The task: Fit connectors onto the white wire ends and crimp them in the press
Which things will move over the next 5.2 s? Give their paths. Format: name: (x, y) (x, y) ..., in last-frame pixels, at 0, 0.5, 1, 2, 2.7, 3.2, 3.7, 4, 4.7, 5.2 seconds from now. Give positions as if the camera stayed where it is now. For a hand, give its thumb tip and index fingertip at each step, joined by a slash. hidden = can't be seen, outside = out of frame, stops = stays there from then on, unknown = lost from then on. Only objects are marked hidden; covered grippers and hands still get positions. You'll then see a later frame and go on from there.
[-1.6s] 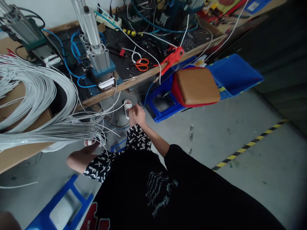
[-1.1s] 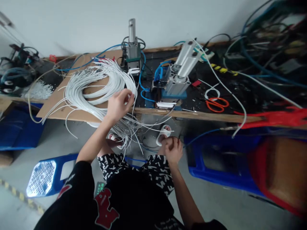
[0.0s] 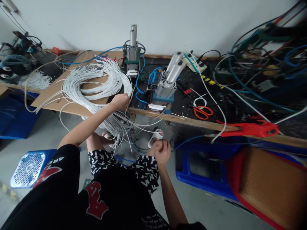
small bunch of white wires: (129, 91) (127, 91) (122, 87) (104, 74) (150, 131) (140, 131) (132, 135) (129, 134) (130, 140) (132, 139)
right hand: (158, 146)/(164, 141) (158, 147)/(164, 141) (158, 147)/(164, 141) (158, 146)/(164, 141) (164, 125)/(157, 120) (141, 134)/(135, 140) (131, 138)/(127, 142) (128, 138)/(125, 139) (128, 141)/(125, 141) (140, 134)/(138, 133)

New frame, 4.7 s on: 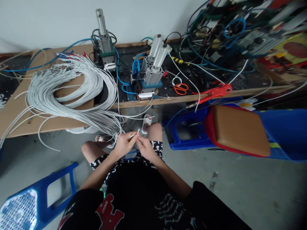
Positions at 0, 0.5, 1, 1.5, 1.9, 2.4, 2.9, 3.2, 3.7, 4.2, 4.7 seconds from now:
small bunch of white wires: (133, 136) (136, 135) (137, 135) (138, 134) (140, 134) (140, 134) (142, 137) (140, 137) (140, 136) (140, 135) (138, 134)
left hand: (137, 135)/(138, 138) (138, 135)/(135, 143) (139, 137)/(136, 142) (140, 135)/(138, 141) stops
right hand: (133, 138)/(128, 139) (143, 127)/(139, 127) (142, 129)/(141, 130) (143, 127)/(142, 129) (145, 128)/(143, 129) (145, 127)/(142, 128) (145, 128)/(143, 130) stops

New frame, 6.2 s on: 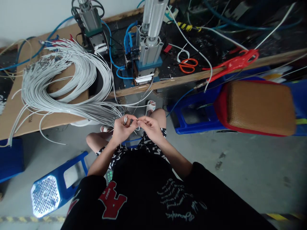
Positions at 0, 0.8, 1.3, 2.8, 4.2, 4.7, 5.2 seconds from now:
small bunch of white wires: (132, 123) (133, 124) (132, 123) (134, 123) (134, 121) (125, 121) (128, 121)
left hand: (138, 120)/(137, 121) (138, 118)/(137, 120) (138, 121)/(137, 121) (140, 122)/(139, 123) (139, 119)/(138, 120) (118, 110)/(124, 119) (115, 106)/(122, 115)
right hand: (137, 121)/(136, 124) (138, 122)/(136, 125) (137, 123)/(136, 128) (138, 119)/(140, 130) (138, 116)/(141, 127) (137, 123)/(138, 119) (138, 130)/(134, 129)

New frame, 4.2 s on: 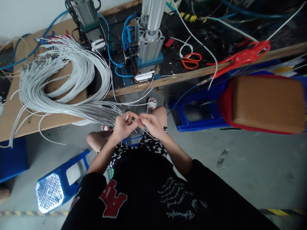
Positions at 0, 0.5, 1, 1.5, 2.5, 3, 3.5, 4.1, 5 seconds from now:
small bunch of white wires: (133, 121) (125, 121) (127, 122) (134, 121) (132, 123) (133, 124) (132, 124) (131, 125) (133, 123)
left hand: (139, 120)/(138, 121) (116, 111)/(123, 120) (113, 107)/(120, 116) (131, 117)/(135, 119) (137, 125)/(136, 123) (139, 128)/(137, 125) (137, 120)/(135, 121) (130, 126)/(132, 128) (138, 119)/(137, 119)
right hand: (138, 117)/(141, 128) (138, 122)/(138, 118) (138, 130)/(134, 129) (144, 122)/(140, 131) (138, 124)/(138, 132) (140, 127)/(140, 136) (138, 123)/(138, 132) (133, 128)/(135, 132) (139, 122)/(135, 130)

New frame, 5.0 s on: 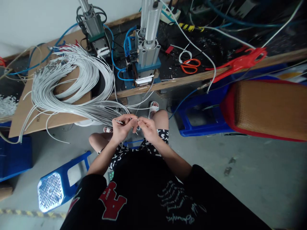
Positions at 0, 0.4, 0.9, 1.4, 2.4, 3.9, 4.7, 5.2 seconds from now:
right hand: (138, 121)/(135, 129) (137, 122)/(135, 130) (137, 122)/(134, 131) (137, 122)/(135, 131) (136, 122)/(135, 132) (135, 120)/(131, 121) (136, 120)/(135, 128) (137, 120)/(135, 128)

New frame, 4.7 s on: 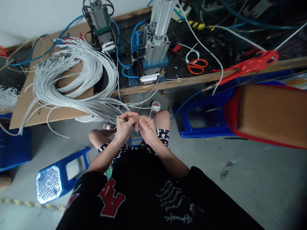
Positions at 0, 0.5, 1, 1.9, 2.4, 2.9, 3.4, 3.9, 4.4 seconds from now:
left hand: (140, 115)/(137, 118) (139, 115)/(137, 117) (137, 113)/(139, 114) (131, 102)/(131, 104) (130, 106)/(129, 109) (125, 105)/(125, 109) (128, 105)/(131, 107) (134, 108)/(135, 107) (130, 105)/(131, 107)
right hand: (139, 118)/(137, 125) (140, 118)/(137, 126) (141, 117)/(136, 124) (147, 117)/(141, 121) (149, 99)/(144, 103) (150, 89)/(142, 94) (144, 109)/(139, 114) (138, 119)/(134, 125) (139, 122)/(136, 128)

